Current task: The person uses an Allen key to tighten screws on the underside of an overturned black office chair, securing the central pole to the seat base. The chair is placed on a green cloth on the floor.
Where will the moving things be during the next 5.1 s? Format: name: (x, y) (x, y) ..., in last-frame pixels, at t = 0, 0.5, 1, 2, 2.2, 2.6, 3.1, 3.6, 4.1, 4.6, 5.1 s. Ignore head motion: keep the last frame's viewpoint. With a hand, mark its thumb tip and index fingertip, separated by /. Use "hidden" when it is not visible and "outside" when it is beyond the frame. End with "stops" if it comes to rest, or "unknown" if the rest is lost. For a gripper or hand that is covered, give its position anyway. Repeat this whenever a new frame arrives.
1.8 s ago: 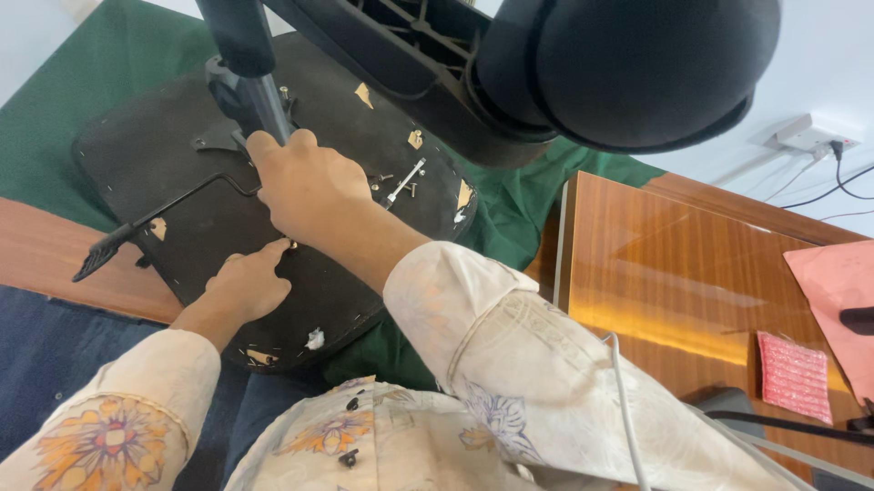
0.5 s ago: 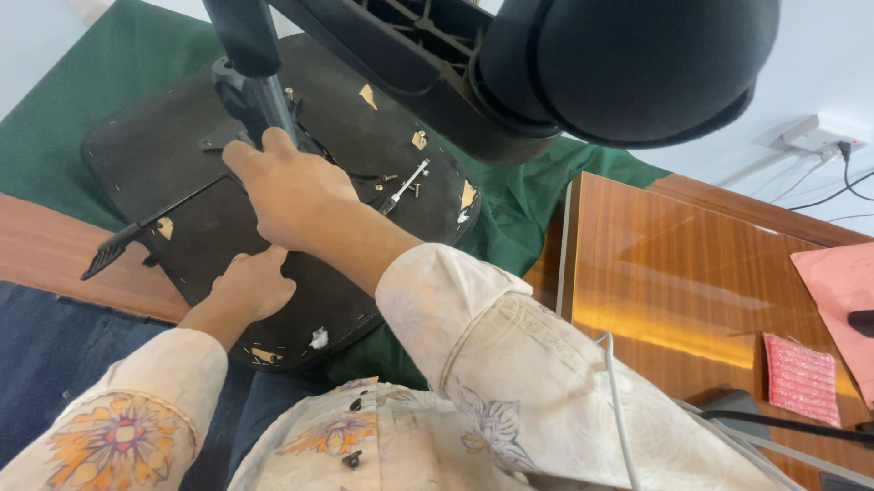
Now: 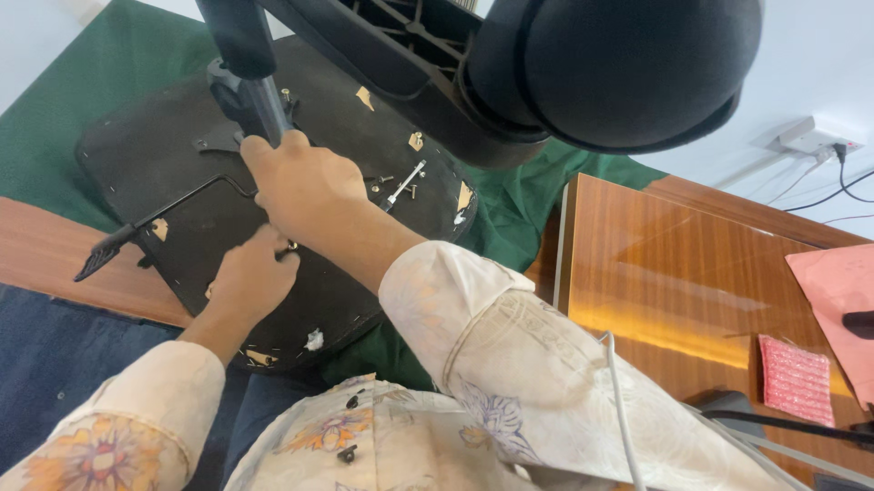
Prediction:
left hand: (295, 254)/(287, 233) (291, 224)/(286, 203) (295, 206)/(284, 195) (294, 213)/(294, 204) (296, 213)/(295, 206) (301, 211)/(302, 204) (296, 214)/(296, 207) (312, 219)/(315, 207) (311, 254)/(306, 224) (306, 258)/(296, 230) (307, 260)/(296, 235)
right hand: (263, 201)/(263, 157) (277, 209)/(255, 159) (259, 196)/(268, 164) (277, 206)/(261, 167) (280, 204)/(265, 172) (280, 205)/(264, 164) (269, 206)/(262, 174) (281, 212)/(258, 166) (285, 207)/(291, 174) (266, 211)/(257, 168) (286, 228)/(274, 172)

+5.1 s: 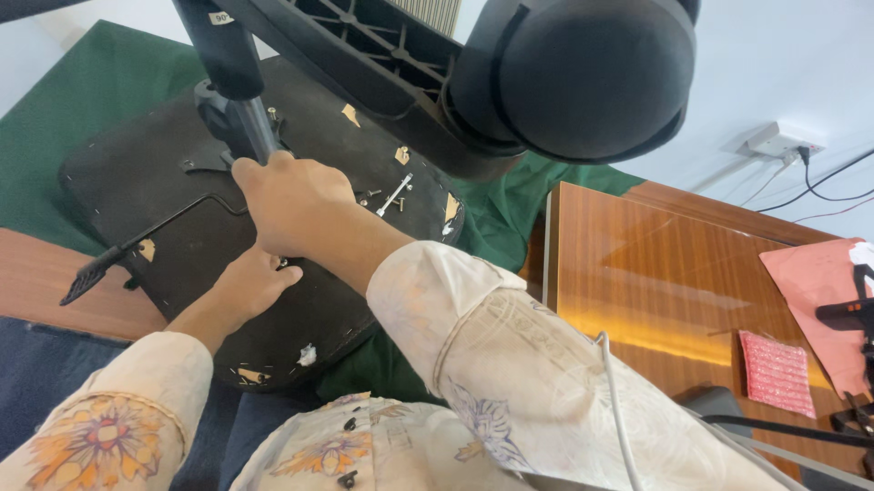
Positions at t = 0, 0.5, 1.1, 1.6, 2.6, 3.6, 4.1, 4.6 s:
right hand: (272, 243)/(259, 188) (270, 243)/(268, 188) (263, 236)/(245, 191) (269, 235)/(246, 189) (267, 233)/(240, 189) (253, 229)/(231, 197) (263, 238)/(232, 191) (259, 231)/(230, 190)

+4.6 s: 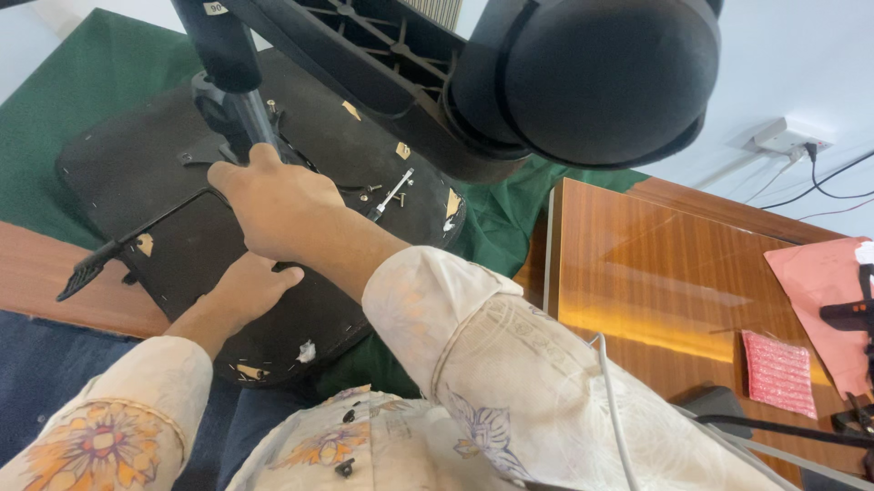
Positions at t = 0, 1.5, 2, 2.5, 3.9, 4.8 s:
left hand: (297, 273)/(291, 251) (302, 272)/(298, 244) (301, 272)/(294, 245) (300, 272)/(291, 241) (296, 270)/(278, 231) (303, 272)/(292, 243)
right hand: (259, 228)/(228, 187) (270, 231)/(230, 179) (268, 233)/(233, 180) (267, 235)/(236, 179) (263, 233)/(242, 176) (269, 225)/(235, 163)

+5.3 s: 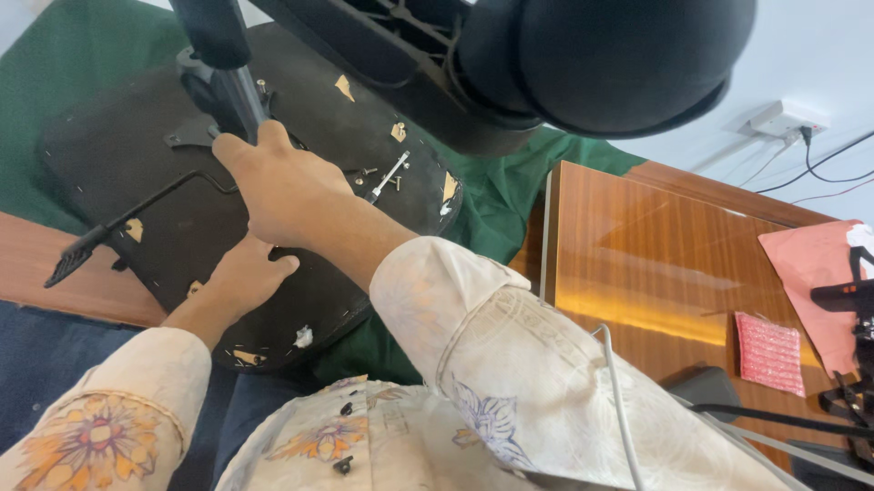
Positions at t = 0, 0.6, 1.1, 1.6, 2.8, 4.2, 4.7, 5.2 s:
dark metal Allen key tool: (370, 199) (370, 202) (371, 202) (372, 201) hidden hidden hidden (329, 249)
right hand: (265, 222)/(229, 149) (262, 217)/(222, 149) (258, 210)/(226, 151) (260, 208)/(217, 149) (261, 211)/(238, 148) (245, 199)/(232, 155) (262, 199)/(249, 161) (261, 202)/(231, 149)

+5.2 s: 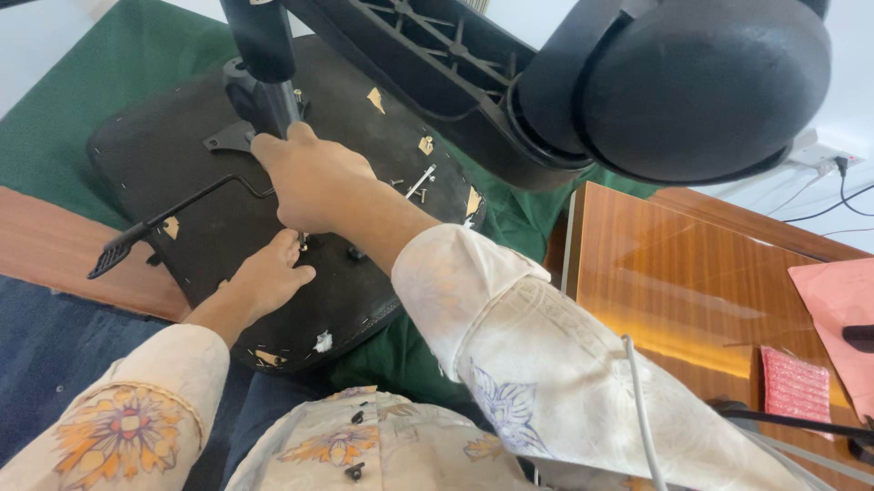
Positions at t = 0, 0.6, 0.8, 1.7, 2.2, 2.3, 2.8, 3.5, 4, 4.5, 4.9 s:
right hand: (292, 205)/(266, 154) (296, 215)/(279, 165) (290, 214)/(272, 171) (290, 210)/(279, 167) (288, 213)/(272, 171) (290, 212)/(274, 166) (288, 214)/(263, 173) (278, 201)/(268, 163) (290, 214)/(275, 163) (295, 222)/(288, 164) (306, 240)/(296, 174)

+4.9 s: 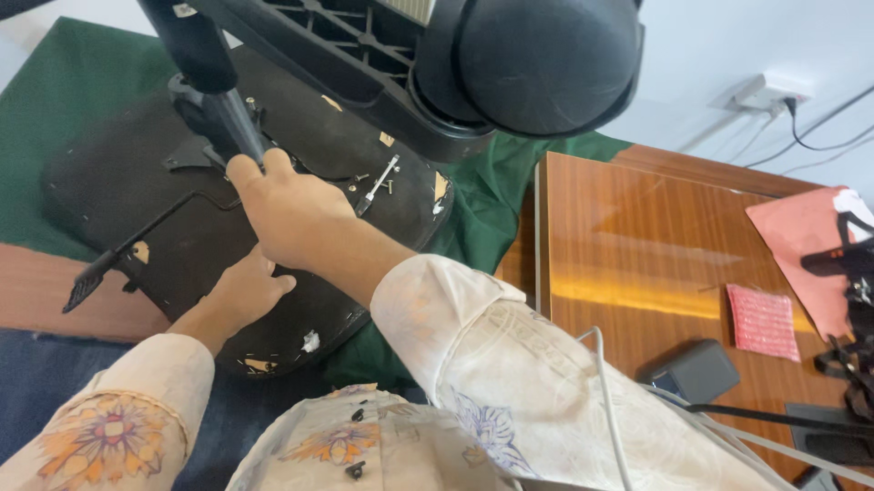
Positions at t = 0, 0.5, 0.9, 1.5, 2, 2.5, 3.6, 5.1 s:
right hand: (269, 244)/(250, 179) (264, 217)/(268, 194) (278, 247)/(261, 193) (271, 224)/(263, 184) (272, 236)/(245, 178) (253, 224)/(245, 190) (270, 222)/(253, 179) (274, 229)/(255, 176)

